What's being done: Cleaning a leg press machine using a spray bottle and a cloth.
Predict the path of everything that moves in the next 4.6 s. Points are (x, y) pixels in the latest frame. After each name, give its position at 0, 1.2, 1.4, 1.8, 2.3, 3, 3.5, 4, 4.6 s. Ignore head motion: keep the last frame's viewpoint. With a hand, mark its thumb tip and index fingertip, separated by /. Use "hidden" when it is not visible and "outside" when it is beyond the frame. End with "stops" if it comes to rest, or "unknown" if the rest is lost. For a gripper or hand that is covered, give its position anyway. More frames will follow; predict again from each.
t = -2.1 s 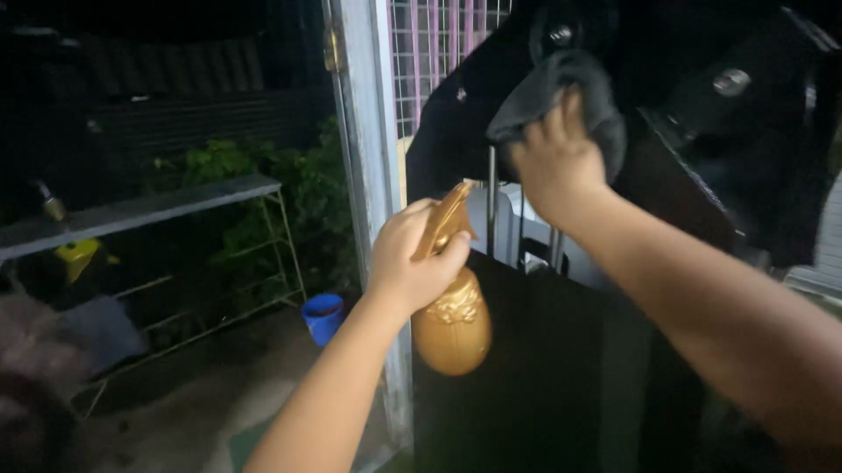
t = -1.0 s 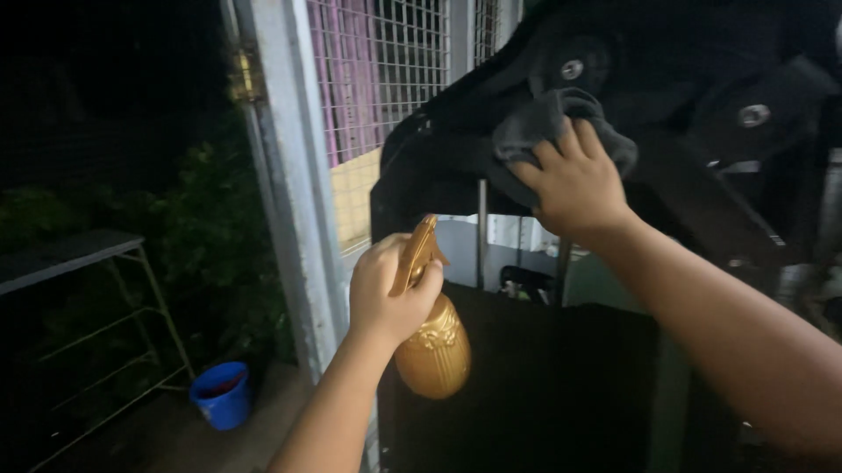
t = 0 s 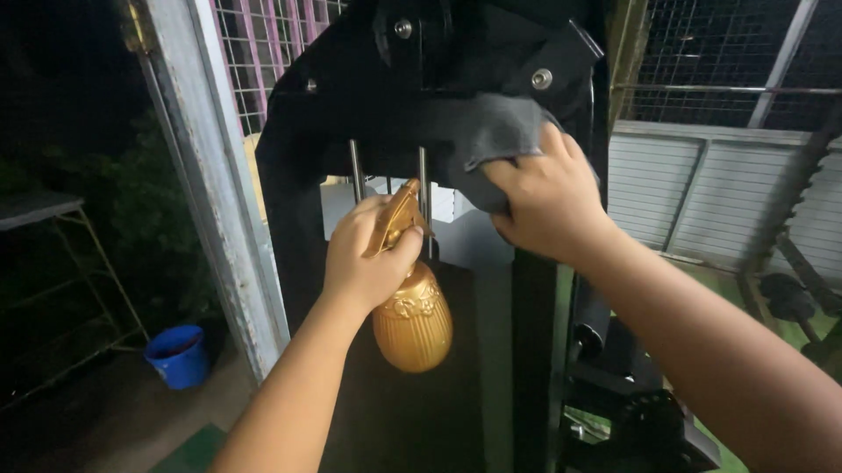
gold spray bottle: (412, 300) (346, 298) (288, 298) (261, 288) (379, 285) (199, 278) (159, 278) (162, 276) (202, 267)
dark gray cloth: (500, 142) (447, 133) (449, 144) (511, 169) (665, 260) (316, 102) (277, 145) (245, 134) (366, 75)
left hand: (415, 231)/(416, 212) (344, 226)/(346, 214) (289, 228)/(294, 222) (279, 225)/(289, 210) (392, 219)/(397, 224) (205, 217)/(211, 209) (161, 225)/(172, 221) (165, 223)/(172, 219) (207, 207)/(216, 207)
right hand: (498, 215)/(478, 162) (396, 167)/(406, 149) (383, 145)/(393, 132) (503, 172)/(483, 90) (640, 223)/(644, 160) (288, 150)/(270, 93) (244, 169)/(244, 160) (259, 180)/(236, 155) (372, 110)/(356, 75)

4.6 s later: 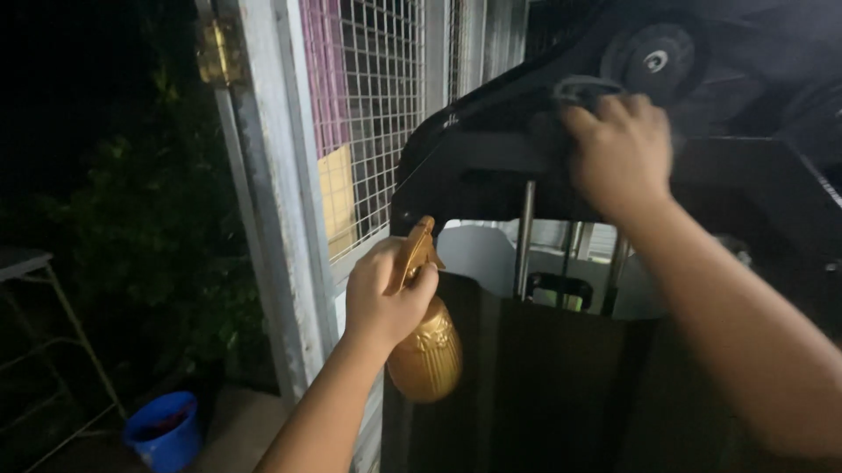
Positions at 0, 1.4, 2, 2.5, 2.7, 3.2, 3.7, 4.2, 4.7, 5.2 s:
gold spray bottle: (424, 335) (559, 233) (568, 241) (565, 245) (577, 243) (589, 242) (630, 256) (765, 265) (760, 265) (749, 298)
dark gray cloth: (585, 116) (690, 61) (689, 108) (694, 118) outside outside outside outside outside outside
left hand: (428, 264)/(427, 262) (589, 166)/(588, 151) (597, 173)/(598, 153) (598, 177)/(597, 163) (606, 179)/(603, 159) (613, 180)/(611, 156) (666, 192)/(662, 173) (813, 187)/(795, 186) (811, 187)/(798, 179) (802, 233)/(788, 222)
right hand: (585, 151)/(570, 115) (689, 91)/(758, 32) (642, 169)/(648, 113) (691, 180)/(685, 121) (824, 145)/(825, 80) (830, 172)/(828, 108) outside outside outside outside

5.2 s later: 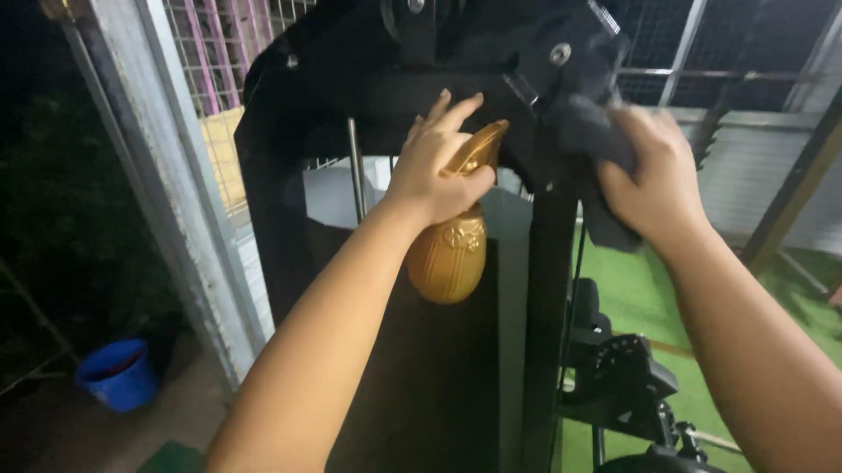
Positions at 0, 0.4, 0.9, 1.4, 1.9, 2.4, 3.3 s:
gold spray bottle: (450, 234) (405, 297) (445, 352) (456, 393) (457, 440) (453, 456) outside
dark gray cloth: (599, 158) (564, 220) (579, 271) (539, 348) outside (539, 436) outside
left hand: (484, 172)/(488, 161) (434, 243)/(431, 242) (472, 310)/(465, 306) (477, 365)/(467, 360) (477, 425)/(468, 418) (469, 440)/(458, 430) outside
right hand: (606, 167)/(601, 117) (537, 279)/(542, 238) (532, 305)/(542, 266) (498, 368)/(511, 344) outside (493, 459)/(536, 451) outside

